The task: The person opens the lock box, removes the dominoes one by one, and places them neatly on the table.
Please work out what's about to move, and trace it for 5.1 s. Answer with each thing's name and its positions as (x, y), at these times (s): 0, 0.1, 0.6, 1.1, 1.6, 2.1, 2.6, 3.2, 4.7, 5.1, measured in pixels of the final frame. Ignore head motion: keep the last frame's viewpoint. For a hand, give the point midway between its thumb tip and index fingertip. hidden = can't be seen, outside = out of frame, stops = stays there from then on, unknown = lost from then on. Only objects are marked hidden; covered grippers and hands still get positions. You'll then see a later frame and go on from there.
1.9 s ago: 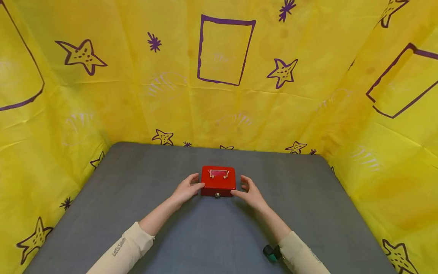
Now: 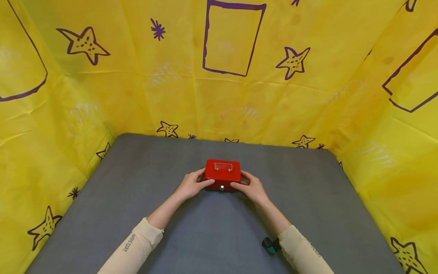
left hand: (209, 175) (209, 175) (210, 172) (210, 166) stops
right hand: (233, 177) (233, 177) (235, 174) (236, 172) (237, 172) (239, 171) (245, 172) (258, 186) stops

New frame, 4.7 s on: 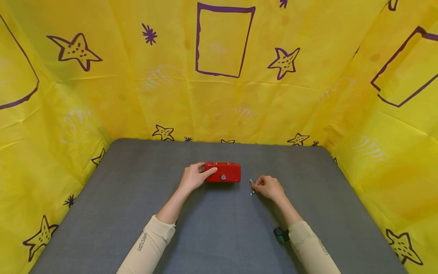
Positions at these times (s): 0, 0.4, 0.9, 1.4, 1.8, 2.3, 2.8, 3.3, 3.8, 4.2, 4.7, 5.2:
small silver keys on a ring: (252, 187) (253, 187) (251, 181) (248, 175) (240, 177) (230, 182) (226, 185) (226, 184) stops
right hand: (253, 188) (253, 186) (251, 182) (248, 177) (240, 178) (230, 184) (226, 186) (226, 185) (225, 184) (222, 182) (226, 174) (228, 168)

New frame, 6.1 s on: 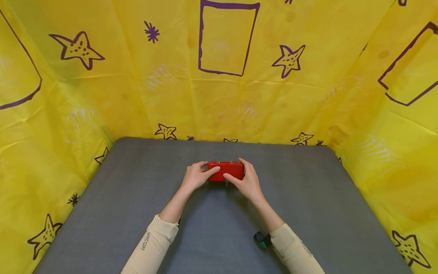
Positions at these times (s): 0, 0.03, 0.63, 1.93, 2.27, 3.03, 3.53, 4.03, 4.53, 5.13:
red metal lock box: (226, 171) (226, 171) (226, 171) (225, 171) (225, 171) (226, 172) (226, 174) (226, 177) (226, 180) (225, 183)
small silver keys on a ring: (227, 181) (227, 181) (226, 181) (226, 180) (226, 181) (226, 180) (225, 184) (226, 190) (227, 197) (226, 202)
left hand: (210, 166) (210, 166) (210, 167) (210, 167) (210, 167) (210, 167) (210, 170) (210, 175) (211, 182) (210, 187)
right hand: (230, 167) (230, 167) (230, 169) (224, 181) (224, 182) (231, 172) (238, 172) (237, 174) (235, 179) (234, 184)

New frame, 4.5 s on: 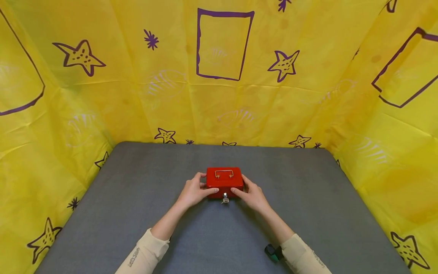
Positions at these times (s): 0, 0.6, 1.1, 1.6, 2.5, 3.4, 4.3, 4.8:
small silver keys on a ring: (225, 199) (224, 204) (223, 205) (223, 206) stops
right hand: (234, 181) (233, 186) (233, 188) (233, 188) (229, 187) (228, 189) (228, 187) (229, 181)

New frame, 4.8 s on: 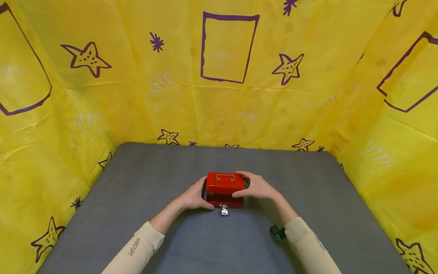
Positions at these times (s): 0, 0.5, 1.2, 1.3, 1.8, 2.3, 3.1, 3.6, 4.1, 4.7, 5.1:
right hand: (232, 184) (233, 177) (234, 171) (234, 170) (234, 166) (234, 164) (235, 162) (235, 162) (237, 163) (244, 169) (235, 176)

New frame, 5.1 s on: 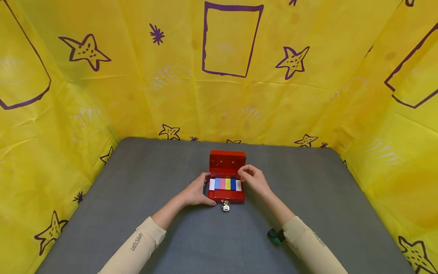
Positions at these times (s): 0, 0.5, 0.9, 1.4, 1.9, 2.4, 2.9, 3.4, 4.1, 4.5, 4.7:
right hand: (237, 173) (224, 182) (219, 186) (215, 189) (212, 193) (211, 194) (210, 194) (209, 193) stops

